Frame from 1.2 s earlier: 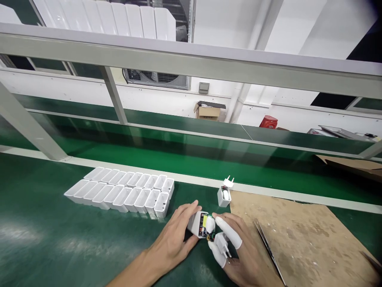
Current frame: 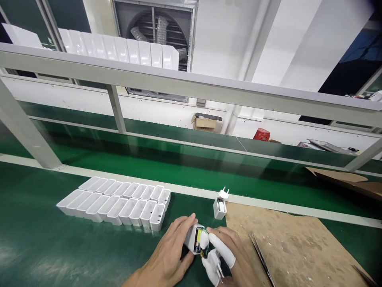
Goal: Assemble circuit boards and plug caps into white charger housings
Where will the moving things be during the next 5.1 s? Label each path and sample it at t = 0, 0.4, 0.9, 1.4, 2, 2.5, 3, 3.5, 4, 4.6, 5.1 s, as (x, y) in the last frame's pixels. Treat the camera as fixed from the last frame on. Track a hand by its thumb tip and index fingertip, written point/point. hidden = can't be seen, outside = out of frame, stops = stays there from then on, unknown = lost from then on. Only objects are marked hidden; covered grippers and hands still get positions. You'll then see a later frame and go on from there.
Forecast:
white charger housing: (192, 238) (192, 238) (192, 238) (192, 238) (193, 243) (188, 247) (188, 238) (196, 236) stops
circuit board with wired white plug cap: (206, 244) (206, 244) (206, 244) (207, 244) (203, 247) (195, 233) (196, 223) (188, 231) stops
left hand: (187, 244)/(194, 218) (184, 243)/(193, 217) (186, 244)/(194, 219) (186, 245)/(194, 217) (189, 252)/(197, 222) (195, 256)/(191, 217) (191, 259)/(181, 209) (183, 223)/(183, 207) (185, 221)/(183, 208) (187, 223)/(185, 209) (185, 220)/(185, 209)
right hand: (218, 257)/(210, 233) (216, 257)/(209, 233) (217, 257)/(210, 233) (215, 256)/(210, 232) (207, 265)/(207, 233) unknown

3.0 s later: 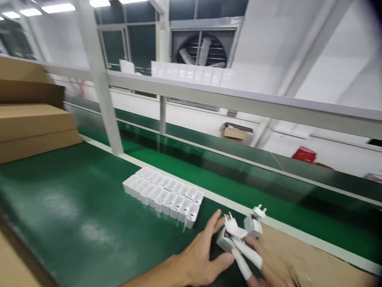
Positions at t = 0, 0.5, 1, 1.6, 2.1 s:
white charger housing: (226, 241) (232, 242) stops
circuit board with wired white plug cap: (235, 229) (224, 235) stops
left hand: (231, 261)/(219, 211) (222, 225)/(218, 210) (223, 223)/(218, 211) (224, 227)/(219, 213) (223, 223)/(219, 212)
right hand: (247, 258)/(241, 243) (238, 254)/(231, 234) (239, 256)/(229, 239) (237, 256)/(230, 241) (235, 254)/(227, 246)

